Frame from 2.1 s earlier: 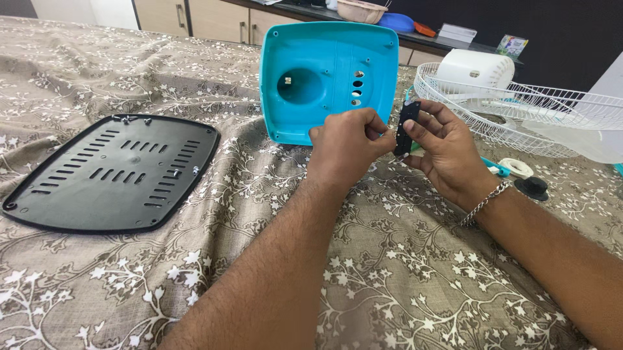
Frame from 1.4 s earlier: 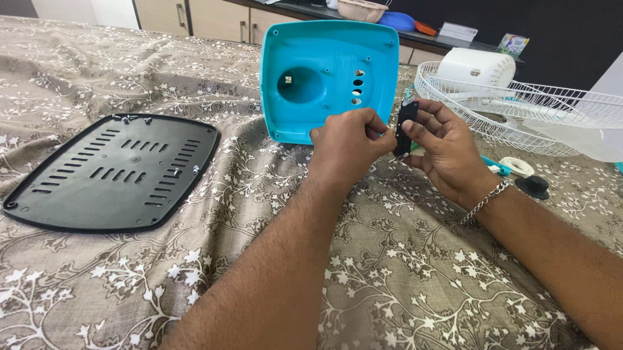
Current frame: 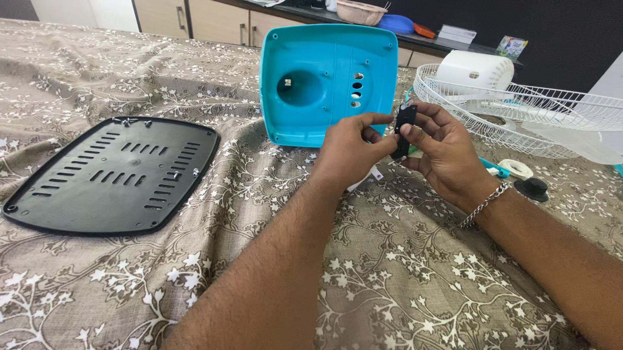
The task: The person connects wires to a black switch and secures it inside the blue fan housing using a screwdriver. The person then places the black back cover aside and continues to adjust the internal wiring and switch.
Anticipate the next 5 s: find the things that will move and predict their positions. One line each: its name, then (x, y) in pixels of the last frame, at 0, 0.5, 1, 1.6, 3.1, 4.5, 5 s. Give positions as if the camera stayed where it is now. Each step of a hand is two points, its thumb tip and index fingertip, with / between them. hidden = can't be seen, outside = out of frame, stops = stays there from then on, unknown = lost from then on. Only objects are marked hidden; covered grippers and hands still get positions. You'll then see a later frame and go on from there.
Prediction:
left hand: (395, 143)/(389, 119) (393, 141)/(389, 127) (395, 140)/(388, 124) (394, 140)/(389, 125) (396, 129)/(392, 132) (393, 141)/(383, 123) (391, 142)/(390, 129)

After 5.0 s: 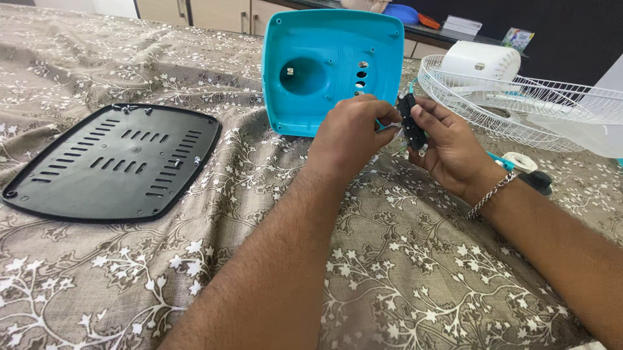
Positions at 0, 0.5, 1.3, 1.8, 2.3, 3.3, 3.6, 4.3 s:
white cylindrical capacitor: (366, 165) (365, 164) (362, 167) (347, 173) (346, 176) hidden hidden hidden
left hand: (395, 133)/(394, 119) (398, 130)/(392, 122) (397, 128)/(390, 124) (392, 129)/(389, 126) (395, 126)/(395, 124) (392, 127)/(390, 119) (396, 134)/(391, 124) (402, 115)/(392, 122)

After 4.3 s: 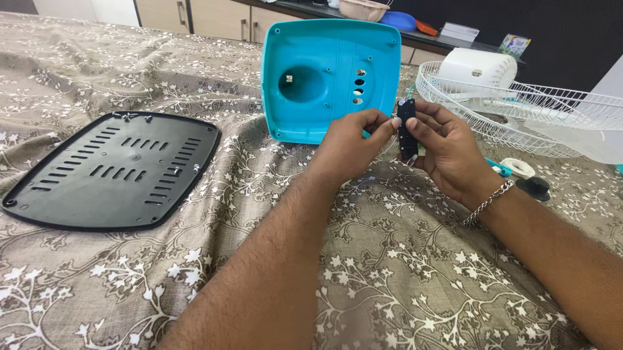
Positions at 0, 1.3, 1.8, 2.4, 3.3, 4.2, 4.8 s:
black switch block: (407, 129) (408, 129) (407, 130) (408, 130) (408, 131) (401, 140) (398, 144)
white cylindrical capacitor: hidden hidden (349, 182) (357, 175) (361, 160) (349, 124) (345, 150)
left hand: (399, 123)/(390, 130) (394, 135)/(390, 129) (392, 129)/(391, 130) (395, 129)/(391, 135) (362, 182)/(363, 152) (352, 138)/(354, 116) (353, 154)/(359, 130)
right hand: (414, 122)/(408, 108) (416, 120)/(409, 108) (414, 122)/(408, 109) (415, 122)/(409, 109) (407, 133)/(410, 112) (403, 136)/(403, 125) (396, 142)/(399, 119)

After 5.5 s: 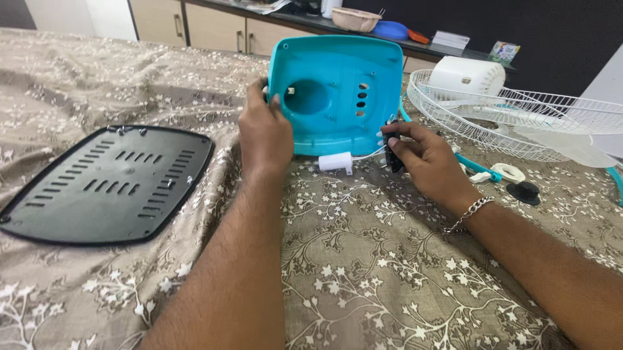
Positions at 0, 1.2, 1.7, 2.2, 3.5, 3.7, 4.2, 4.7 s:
black switch block: (392, 152) (385, 155) (382, 116) (369, 96) (362, 96) (370, 97) stops
white cylindrical capacitor: (335, 162) (341, 148) (333, 122) (323, 109) (323, 112) (322, 111) (323, 113) (339, 121)
left hand: (272, 95)/(265, 81) (358, 171)/(352, 140) (351, 131)/(339, 109) (335, 114)/(323, 95) (321, 117)/(325, 95) (320, 116)/(322, 95) (319, 117)/(326, 98) (335, 124)/(352, 112)
right hand: (392, 144)/(382, 133) (385, 154)/(388, 133) (389, 113)/(393, 102) (375, 93)/(384, 80) (373, 92)/(388, 78) (383, 92)/(403, 85) (389, 119)/(396, 109) (403, 121)/(409, 111)

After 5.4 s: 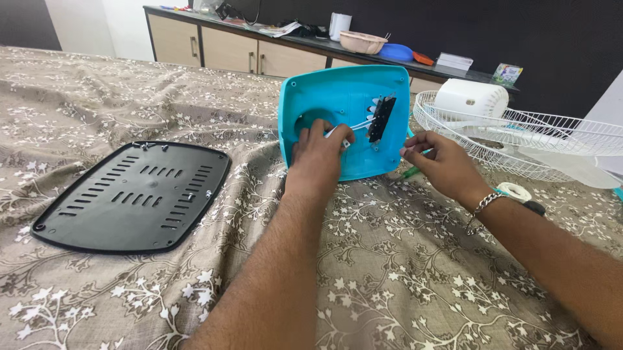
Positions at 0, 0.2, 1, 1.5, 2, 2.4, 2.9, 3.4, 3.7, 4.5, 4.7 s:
black switch block: (381, 119) (381, 119) (381, 119) (381, 119) (385, 125) (395, 148) (388, 172) (387, 176) (388, 175) (386, 165) (384, 168)
white cylindrical capacitor: (339, 137) (338, 139) (342, 142) (352, 150) (355, 153) (350, 168) (341, 186) stops
left hand: (339, 149)/(350, 140) (340, 150)/(350, 141) (347, 152)/(346, 133) (353, 157)/(345, 131) (360, 161)/(350, 130) (354, 183)/(352, 147) (287, 166)/(267, 157) (213, 195)/(214, 183) (190, 184)/(199, 176) (198, 198)/(189, 188) (205, 204)/(198, 196)
right hand: (403, 153)/(409, 146) (388, 171)/(389, 166) (385, 181)/(387, 174) (383, 179)/(388, 168) (377, 126)/(400, 109) (395, 141)/(399, 137) (385, 157)/(398, 156) (378, 158)/(388, 162) (378, 159)/(387, 163) (383, 167)/(393, 167) (383, 162)/(392, 159)

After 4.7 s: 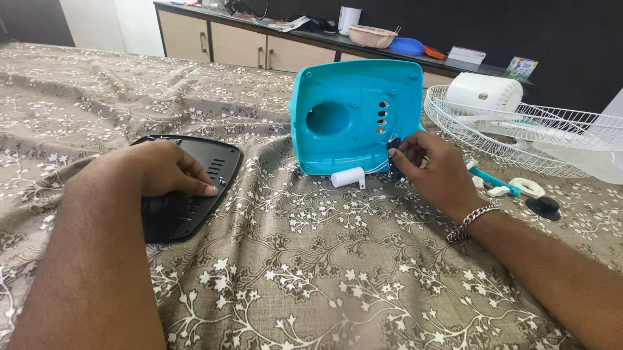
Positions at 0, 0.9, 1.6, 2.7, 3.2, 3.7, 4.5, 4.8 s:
black switch block: (395, 158) hidden (394, 163) (401, 125) (399, 118) (389, 120) stops
white cylindrical capacitor: (348, 177) (348, 177) (359, 176) (360, 135) (359, 127) (353, 130) (347, 135) (349, 134)
left hand: (217, 196)/(209, 189) (391, 141)/(396, 136) (360, 194)/(345, 168) (370, 143)/(363, 125) (368, 133)/(361, 119) (360, 136)/(353, 120) (339, 149)/(347, 121) (336, 151)/(348, 120)
right hand: (391, 155)/(400, 152) (423, 131)/(394, 148) (388, 160)/(409, 163) (408, 117)/(398, 131) (408, 111)/(402, 117) (401, 115)/(398, 119) (366, 159)/(364, 157) (366, 165)/(367, 161)

